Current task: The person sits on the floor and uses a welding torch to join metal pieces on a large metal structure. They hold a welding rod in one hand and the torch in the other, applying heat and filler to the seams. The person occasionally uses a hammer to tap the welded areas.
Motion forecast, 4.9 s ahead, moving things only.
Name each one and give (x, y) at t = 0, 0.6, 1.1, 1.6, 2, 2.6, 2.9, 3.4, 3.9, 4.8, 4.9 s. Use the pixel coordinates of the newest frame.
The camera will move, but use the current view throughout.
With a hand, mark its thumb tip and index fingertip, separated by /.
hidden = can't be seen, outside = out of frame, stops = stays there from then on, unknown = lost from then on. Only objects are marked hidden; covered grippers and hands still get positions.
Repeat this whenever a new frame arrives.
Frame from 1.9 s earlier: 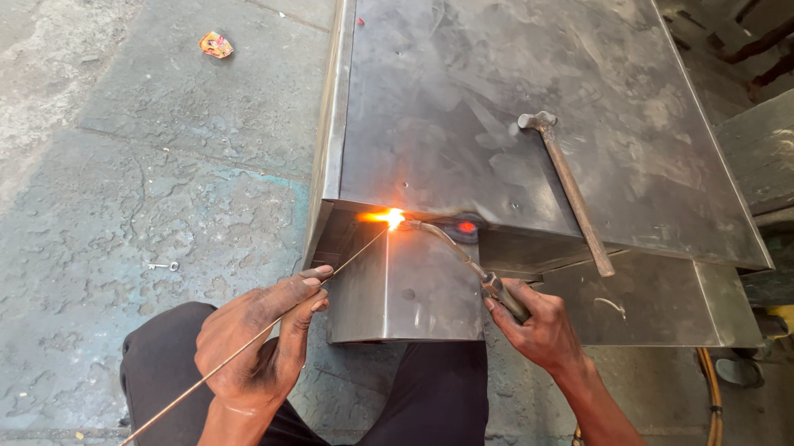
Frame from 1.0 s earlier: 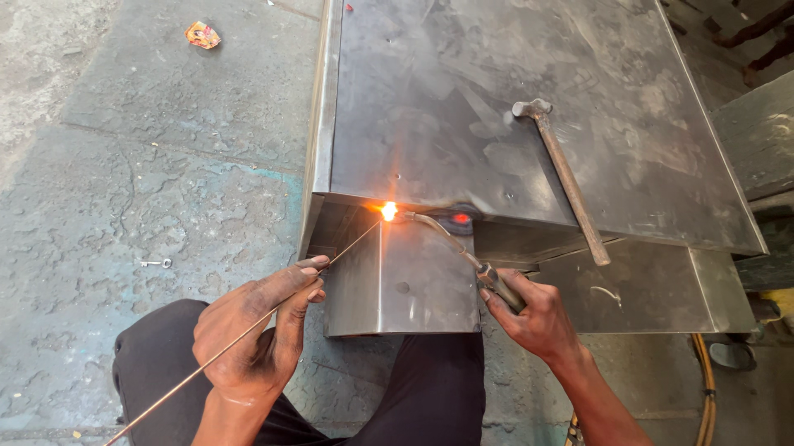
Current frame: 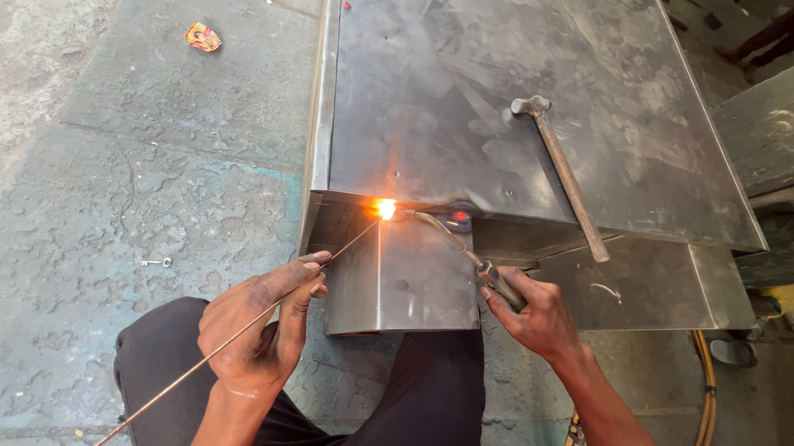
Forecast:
gas welding torch: (483, 268) (481, 267) (483, 265) (482, 267) (483, 267) (482, 265) (481, 267) (517, 265) (562, 282) (778, 407) (760, 397)
thin welding filler rod: (238, 333) (240, 336) (236, 334) (244, 336) (245, 338) (242, 335) (238, 338) (235, 415) outside stops
small rectangular metal plate: hidden hidden hidden hidden hidden hidden hidden (229, 360) (229, 360) (280, 430) (289, 443)
left hand: (314, 274)/(304, 262) (315, 272)/(307, 261) (310, 271)/(307, 263) (317, 270)/(310, 262) (315, 272)/(310, 262) (316, 271)/(311, 261) (319, 272)/(314, 263) (77, 342)/(58, 341) (186, 390)/(184, 390) (269, 323)/(261, 328) (242, 347)/(235, 353)
right hand: (486, 292)/(489, 272) (485, 293)/(488, 270) (486, 291)/(488, 269) (484, 293)/(486, 271) (487, 292)/(490, 270) (486, 291)/(487, 268) (484, 293)/(487, 271) (509, 288)/(512, 272) (522, 299)/(527, 287) (731, 410)/(736, 410) (711, 406)/(709, 405)

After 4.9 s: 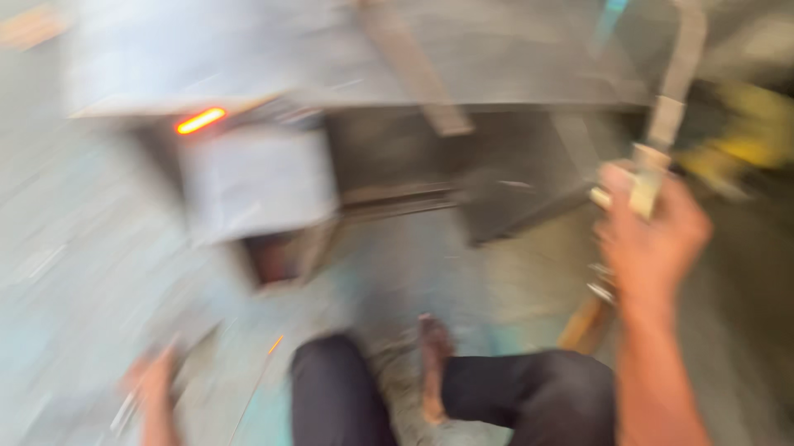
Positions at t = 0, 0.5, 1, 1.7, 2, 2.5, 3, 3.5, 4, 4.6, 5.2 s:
gas welding torch: (654, 149) (549, 138) (465, 121) (337, 145) (323, 146) (322, 144) (324, 144) (323, 140) (324, 137) (341, 136) (334, 144)
ball-peen hammer with wooden handle: (409, 59) (409, 59) (409, 59) (409, 59) (409, 59) (409, 59) (409, 59) (409, 59) (409, 59) (409, 59) outside
small rectangular metal plate: (220, 373) (266, 402) (259, 373) (262, 213) (260, 210) (260, 213) (262, 212) (263, 211) (261, 209) (282, 210) (292, 214)
left hand: (175, 317)/(171, 326) (252, 382)/(219, 360) (311, 405)/(194, 353) (318, 204)/(184, 234) (316, 202)/(185, 231) (314, 203)/(192, 236) (317, 203)/(195, 237) (320, 202)/(198, 231) (321, 203)/(209, 239) (332, 217)/(196, 235) outside/(381, 2)
right hand: (613, 178)/(614, 182) (555, 130)/(546, 142) (445, 148)/(449, 135) (325, 209)/(336, 151) (308, 212)/(328, 158) (302, 208)/(326, 158) (300, 206)/(326, 164) (303, 205)/(326, 154) (299, 203)/(324, 155) (310, 204)/(339, 147) (315, 195)/(338, 142)

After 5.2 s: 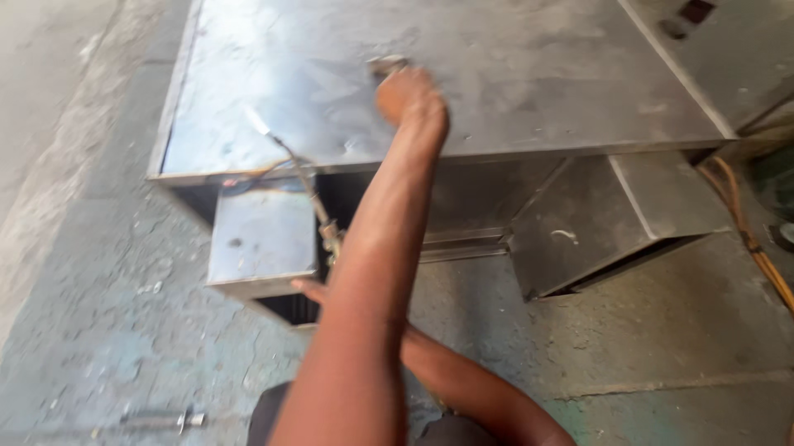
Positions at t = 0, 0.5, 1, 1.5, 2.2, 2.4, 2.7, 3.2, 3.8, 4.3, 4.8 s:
gas welding torch: (326, 227) (339, 209) (336, 207) (449, 312) (431, 310) (428, 309) (428, 308) (422, 308) (423, 308) (420, 308) (423, 288)
ball-peen hammer with wooden handle: (399, 77) (228, 360) (238, 342) (240, 346) (240, 349) (240, 348) (240, 347) (241, 347) (242, 346) (242, 347) (229, 353)
small rectangular metal plate: (264, 287) (265, 273) (246, 272) (226, 270) stops
left hand: (426, 84)/(425, 90) (242, 368)/(234, 348) (246, 344)/(237, 334) (245, 347)/(234, 339) (249, 345)/(236, 337) (250, 345)/(236, 337) (249, 344)/(235, 336) (248, 345)/(238, 337) (249, 344)/(238, 337) (248, 345)/(238, 337) (235, 347)/(224, 337)
right hand: (297, 271)/(333, 224) (300, 265)/(337, 219) (297, 267)/(330, 221) (443, 342)/(450, 325) (426, 339)/(432, 323) (425, 341)/(430, 322) (423, 336)/(430, 320) (417, 337)/(425, 319) (419, 337)/(426, 320) (416, 335)/(423, 319) (414, 322)/(418, 300)

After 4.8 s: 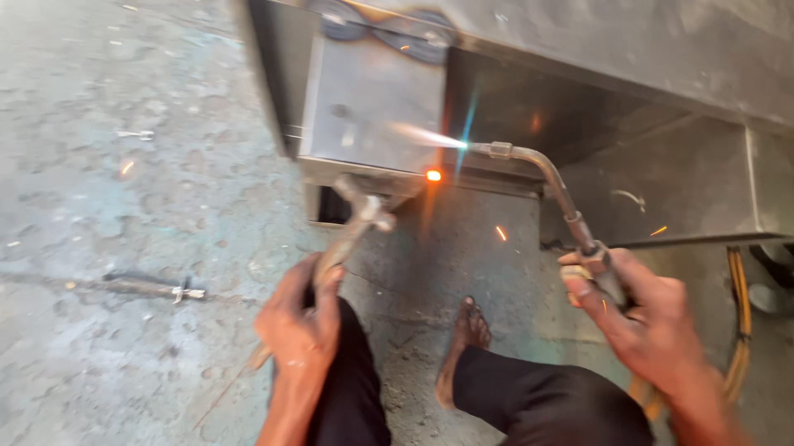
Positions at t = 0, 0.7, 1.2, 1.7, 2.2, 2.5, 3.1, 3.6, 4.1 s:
gas welding torch: (591, 253) (485, 226) (487, 226) (486, 224) (483, 221) (483, 221) (487, 220) (686, 210) (663, 237)
ball-peen hammer with wooden handle: (323, 273) (321, 260) (322, 262) (318, 264) (318, 266) (317, 265) (317, 267) (285, 245) (340, 194)
left hand: (333, 267)/(316, 253) (334, 258)/(325, 245) (337, 256)/(327, 244) (336, 256)/(325, 243) (338, 256)/(327, 241) (337, 256)/(327, 243) (338, 256)/(328, 242) (285, 264)/(283, 256) (340, 194)/(311, 232)
right hand: (573, 285)/(573, 263) (484, 265)/(495, 248) (482, 264)/(495, 253) (482, 262)/(492, 245) (480, 259)/(487, 241) (479, 258)/(489, 243) (484, 258)/(493, 239) (646, 242)/(641, 239) (632, 262)/(627, 262)

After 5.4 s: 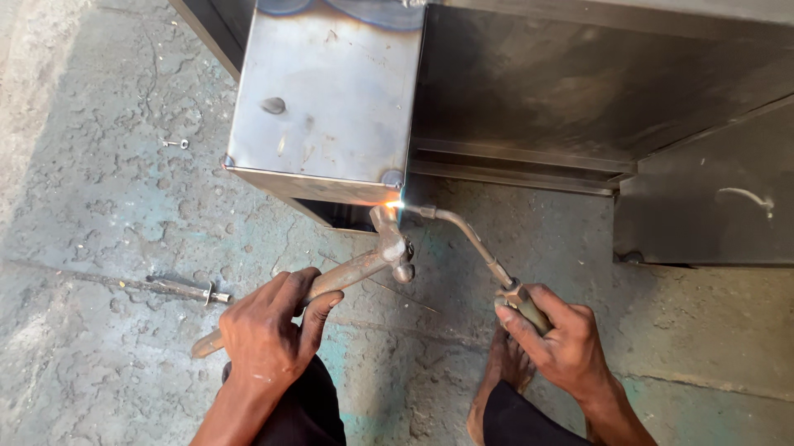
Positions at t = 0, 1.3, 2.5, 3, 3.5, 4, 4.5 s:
gas welding torch: (510, 287) (501, 285) (611, 299) (593, 331) (567, 276) (547, 342) (354, 413)
ball-peen hammer with wooden handle: (316, 287) (307, 293) (248, 285) (148, 300) (206, 259) (168, 299) (211, 218)
left hand: (337, 292)/(316, 278) (330, 292)/(313, 280) (242, 311)/(219, 278) (128, 327)/(114, 301) (211, 257)/(195, 253) (128, 305)/(133, 274) (143, 227)/(158, 205)
right hand: (502, 310)/(512, 298) (493, 310)/(501, 288) (580, 334)/(594, 316) (553, 350)/(572, 326) (540, 290)/(552, 297) (515, 348)/(529, 348) (334, 415)/(361, 412)

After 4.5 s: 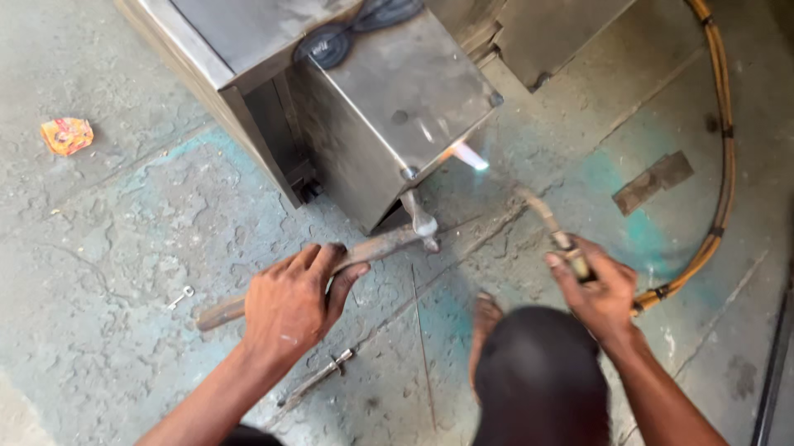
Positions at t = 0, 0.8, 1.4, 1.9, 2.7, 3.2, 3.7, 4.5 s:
gas welding torch: (561, 239) (487, 256) (484, 255) (485, 257) (498, 254) (574, 271) (578, 281) (516, 295)
thin welding filler rod: (423, 347) (423, 347) (423, 347) (423, 347) (423, 347) (423, 347) (420, 316) (56, 370)
ball-peen hammer with wooden handle: (325, 270) (320, 260) (315, 261) (314, 262) (317, 260) (300, 292) (268, 306) (268, 306)
left hand: (361, 265)/(339, 254) (360, 259)/(341, 245) (357, 265)/(342, 248) (355, 263)/(340, 244) (357, 264)/(340, 246) (335, 297)/(318, 291) (415, 319)/(421, 313) (161, 306)/(153, 319)
right hand: (552, 255)/(564, 233) (486, 265)/(496, 247) (483, 269)/(494, 248) (483, 267)/(494, 245) (498, 270)/(510, 251) (548, 278)/(560, 269) (559, 289)/(571, 274) (514, 312)/(528, 284)

